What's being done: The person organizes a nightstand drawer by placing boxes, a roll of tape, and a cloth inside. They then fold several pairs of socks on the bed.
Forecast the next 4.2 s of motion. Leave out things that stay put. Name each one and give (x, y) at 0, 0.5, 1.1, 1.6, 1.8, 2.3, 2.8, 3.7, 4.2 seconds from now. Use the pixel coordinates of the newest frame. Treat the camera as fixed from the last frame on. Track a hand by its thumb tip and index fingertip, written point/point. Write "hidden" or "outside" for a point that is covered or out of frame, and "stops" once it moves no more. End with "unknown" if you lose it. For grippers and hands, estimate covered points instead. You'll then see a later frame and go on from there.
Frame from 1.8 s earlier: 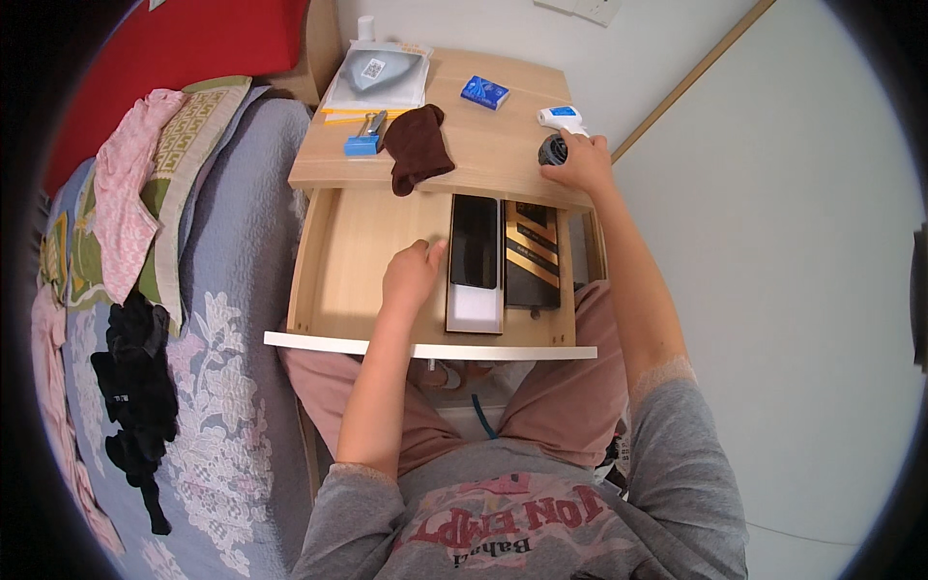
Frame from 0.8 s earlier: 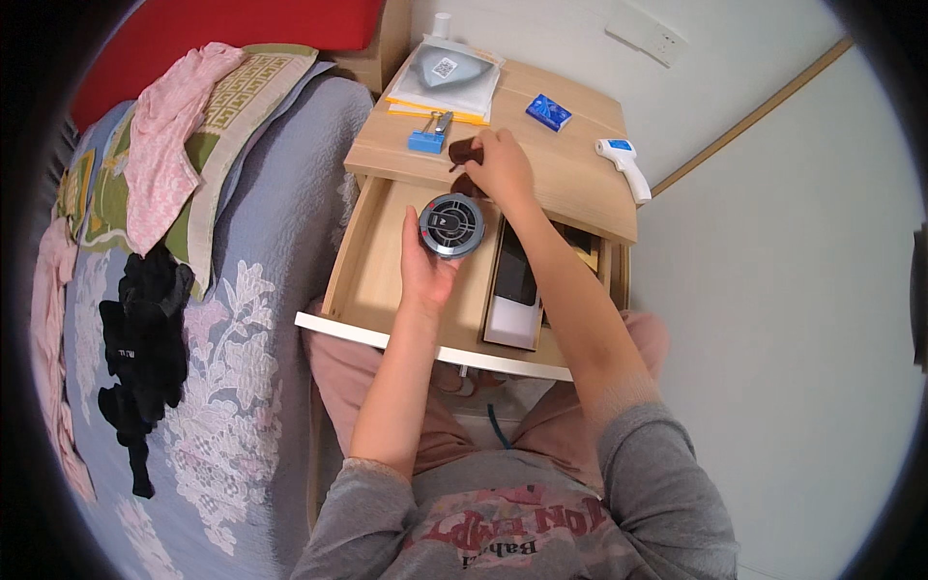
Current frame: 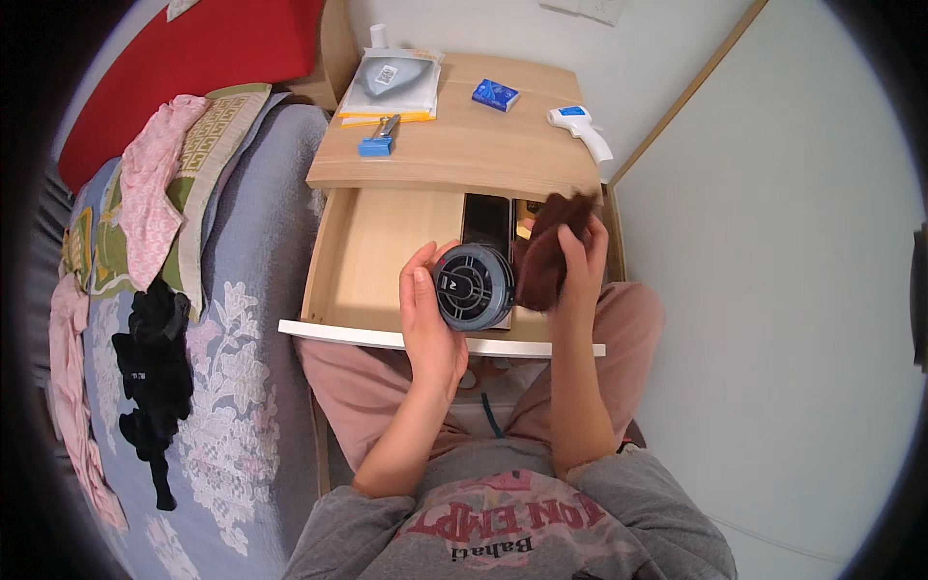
round gray cooling fan: (473, 287) (488, 298) (480, 314) (503, 342) (511, 327) (454, 322) (445, 273) (475, 307) (477, 306)
brown cloth: (551, 249) (537, 291) (532, 291) (523, 277) (524, 353) (494, 337) (598, 288) stops
left hand: (416, 268)/(437, 243) (463, 296)/(453, 262) (429, 309)/(497, 273) (493, 341)/(508, 293) (539, 360)/(495, 278) (473, 356)/(466, 288) (450, 280)/(429, 245) (468, 296)/(470, 276) (448, 279)/(446, 282)
right hand: (557, 232)/(565, 206) (561, 299)/(528, 234) (525, 299)/(540, 256) (541, 260)/(520, 249) (509, 285)/(477, 280) (493, 319)/(456, 289) (620, 253)/(600, 257) (623, 258)/(609, 254) (625, 259)/(608, 255)

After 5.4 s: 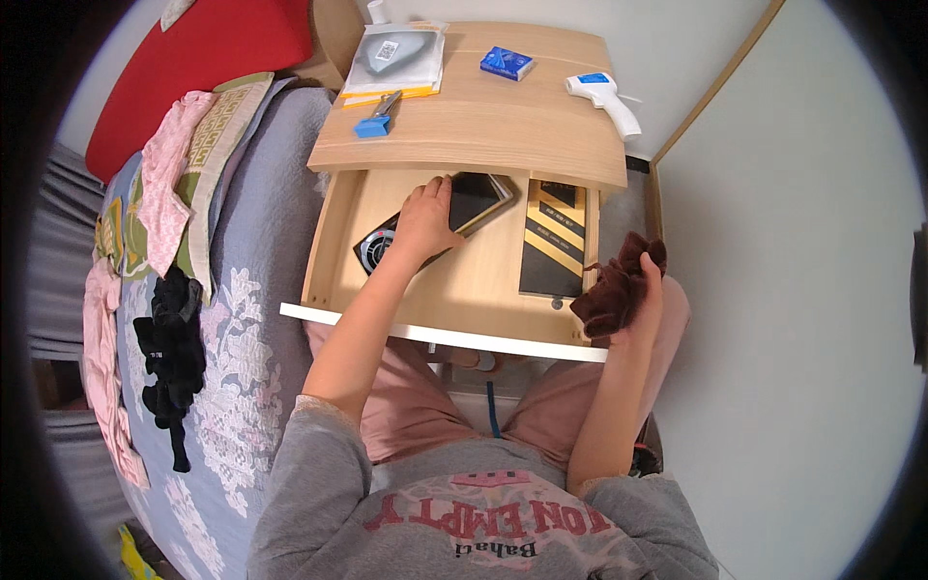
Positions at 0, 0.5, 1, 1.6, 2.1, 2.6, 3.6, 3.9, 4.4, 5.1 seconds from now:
round gray cooling fan: (380, 249) (401, 211) (497, 184) (498, 186) hidden hidden hidden hidden hidden hidden
open box with white lining: (442, 222) (433, 254) (491, 242) (492, 241) (495, 220) stops
black smartphone: (473, 200) (461, 289) (488, 269) (491, 254) (493, 230) (496, 223) stops
blue binder clip: (373, 125) (373, 125) (373, 125) (373, 125) (373, 125) (380, 120) (482, 253) (475, 253) (478, 267) (477, 261)
left hand: (458, 241)/(445, 179) (444, 276)/(481, 257) (469, 246)/(510, 243) (458, 310)/(454, 268) (457, 279)/(450, 238) (396, 129)/(361, 125) (468, 271)/(470, 251) (459, 266)/(462, 248) (481, 261)/(493, 249) (377, 121)/(359, 117)
right hand: (646, 256)/(631, 250) (646, 255)/(628, 248) (643, 256)/(627, 251) (649, 257)/(622, 254) (622, 260)/(609, 254) stops

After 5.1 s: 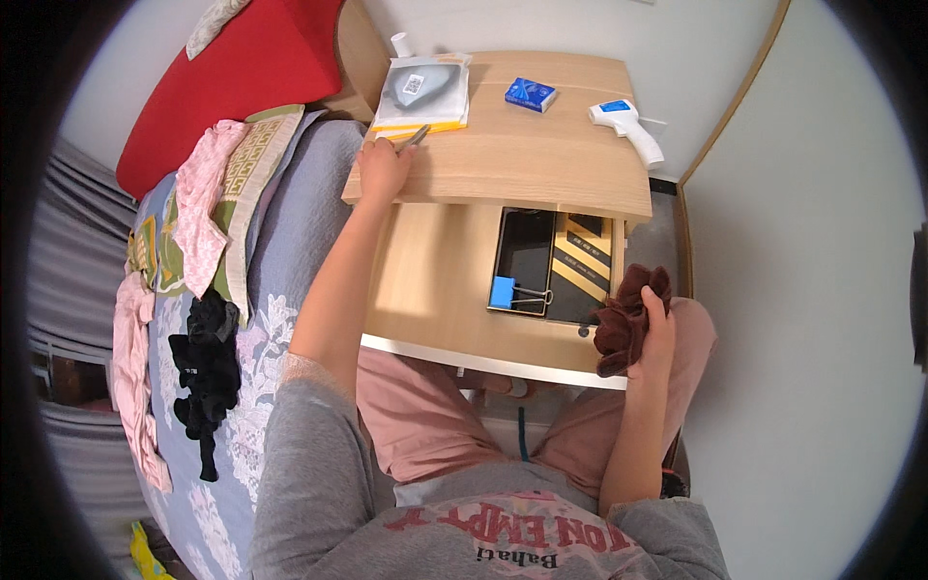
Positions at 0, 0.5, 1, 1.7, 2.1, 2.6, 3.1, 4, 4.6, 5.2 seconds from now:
round gray cooling fan: hidden hidden hidden hidden (408, 238) (453, 296) (469, 305) (422, 242) (399, 238) (417, 245)
brown cloth: (626, 318) (626, 319) (615, 315) (584, 181) stops
open box with white lining: (523, 252) (523, 252) (523, 252) (527, 242) (459, 251) (479, 268) (487, 272) (476, 272) (491, 267) (512, 267)
black smartphone: (523, 255) (523, 255) (523, 255) (527, 226) (456, 253) (487, 257) (494, 257) (487, 253) (502, 240) (484, 251)
blue binder clip: (508, 293) (508, 293) (508, 293) (515, 297) (516, 262) (524, 214) (520, 213) (476, 155) (495, 150) (495, 150)
metal nail clipper: (413, 139) (434, 153) (465, 269) (493, 217) hidden hidden hidden (360, 254) (343, 262) (361, 263)
left hand: (407, 153)/(389, 150) (420, 165)/(421, 163) (461, 250)/(464, 244) (507, 227)/(495, 209) (403, 239)/(387, 231) (434, 271)/(421, 277) (463, 272)/(452, 276) (413, 234)/(416, 248) (390, 227)/(392, 243) (408, 233)/(409, 249)
right hand: (648, 289)/(636, 283) (647, 289)/(635, 282) (630, 289)/(628, 272) (492, 269)/(511, 268) (474, 296)/(464, 291) (517, 249)/(519, 248) (521, 229)/(525, 209) (490, 160)/(479, 146) (491, 275)/(497, 235) (524, 280)/(515, 247)

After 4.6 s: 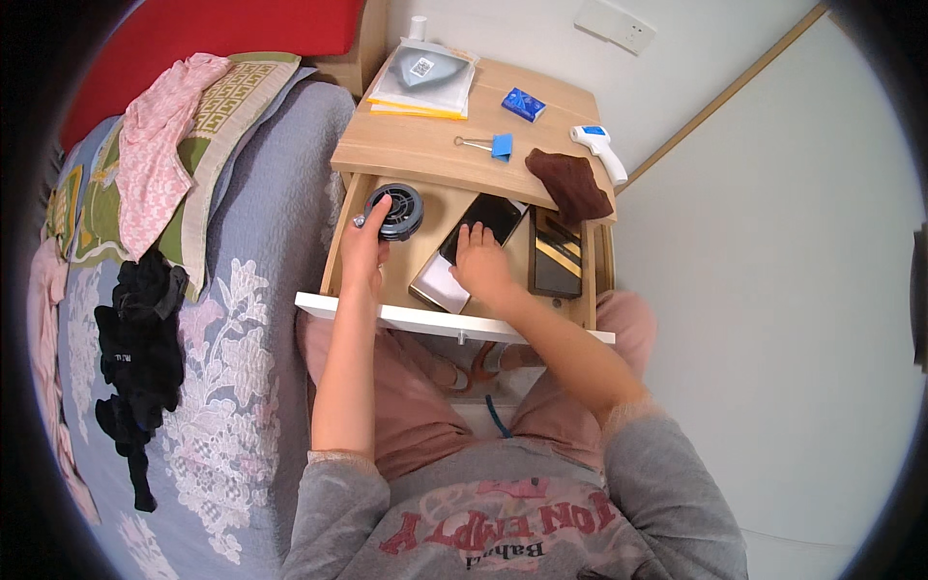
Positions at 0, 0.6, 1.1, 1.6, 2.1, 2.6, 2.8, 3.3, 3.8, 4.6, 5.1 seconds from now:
round gray cooling fan: (393, 212) (408, 222) (407, 220) (410, 225) (408, 228) (415, 237) (415, 239) (458, 237) (500, 228) (511, 213) (506, 208)
open box with white lining: (467, 254) (491, 255) (491, 255) (491, 255) (491, 255) (489, 256) (492, 259) (499, 256) stops
black smartphone: (484, 229) (503, 229) (557, 247) (551, 236) (548, 231) (567, 237) stops
metal nail clipper: (358, 220) (375, 223) (371, 223) (376, 225) (376, 224) (384, 229) (386, 229) (431, 228) (450, 236) (474, 247) (476, 246)
left hand: (387, 199)/(383, 217) (404, 208)/(397, 226) (400, 205)/(393, 224) (407, 209)/(398, 226) (407, 212)/(395, 228) (414, 222)/(401, 236) (414, 224)/(401, 237) (454, 223)/(442, 240) (503, 227)/(487, 210) (480, 257)/(470, 245) (477, 258)/(470, 241)
right hand: (459, 264)/(470, 226) (519, 263)/(516, 233) (556, 266)/(553, 234) (554, 250)/(553, 216) (548, 243)/(549, 213) (518, 309)/(509, 303) (510, 315)/(511, 306) (489, 315)/(505, 312) (487, 313)/(501, 311) (494, 233)/(496, 224) (494, 235)/(497, 230)

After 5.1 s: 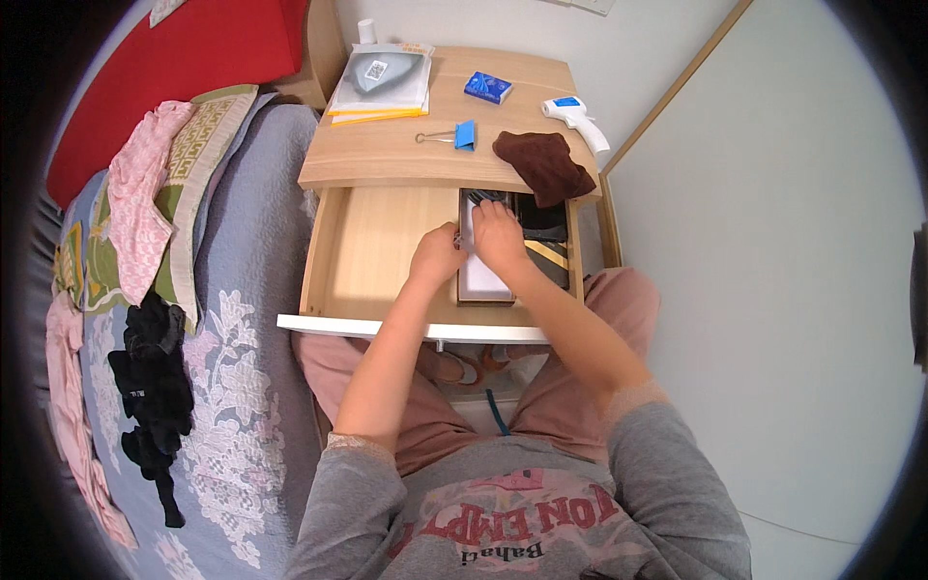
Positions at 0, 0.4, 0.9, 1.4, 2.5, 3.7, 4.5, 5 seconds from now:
blue binder clip: (461, 136) (461, 136) (461, 136) (461, 136) (473, 178) (476, 218) stops
metal nail clipper: (458, 241) (447, 233) (475, 233) (490, 229) (501, 240) stops
small blue packet: (489, 88) (489, 88) (489, 88) (489, 88) (489, 88) (489, 88) (491, 157) (485, 280)
left hand: (462, 252)/(454, 236) (420, 190)/(461, 212) (473, 227)/(478, 215) (490, 236)/(482, 226) (427, 186)/(428, 187) (475, 249)/(448, 251) (450, 214)/(444, 219) (447, 214)/(435, 226)
right hand: (477, 226)/(479, 220) (471, 222)/(461, 217) (485, 223)/(476, 211) (513, 203)/(504, 200) (485, 184)/(470, 167) (481, 165)/(491, 167) (512, 181)/(506, 160) (504, 288)/(499, 277)

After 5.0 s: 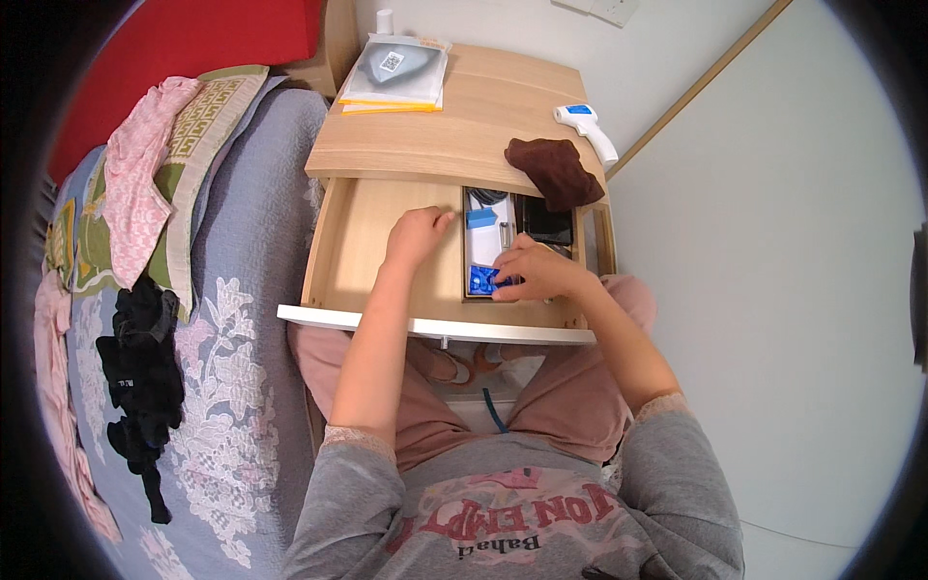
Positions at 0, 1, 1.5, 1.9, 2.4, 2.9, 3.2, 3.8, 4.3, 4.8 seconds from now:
left hand: (452, 213)/(439, 224) (466, 230)/(449, 237) (471, 237)/(449, 252) (471, 238)/(447, 253) (482, 265)/(455, 268) (481, 263)/(453, 268) (478, 263)/(453, 267) (479, 263)/(453, 264) (476, 268)/(462, 263) (474, 259)/(471, 249)
right hand: (507, 290)/(503, 279) (557, 315)/(560, 310) (556, 315)/(561, 314) (559, 315)/(563, 314) (554, 313)/(559, 312) (554, 319)/(557, 316) (547, 323)/(545, 318) (545, 321)/(546, 318) (517, 248)/(513, 244) (509, 296)/(509, 288)

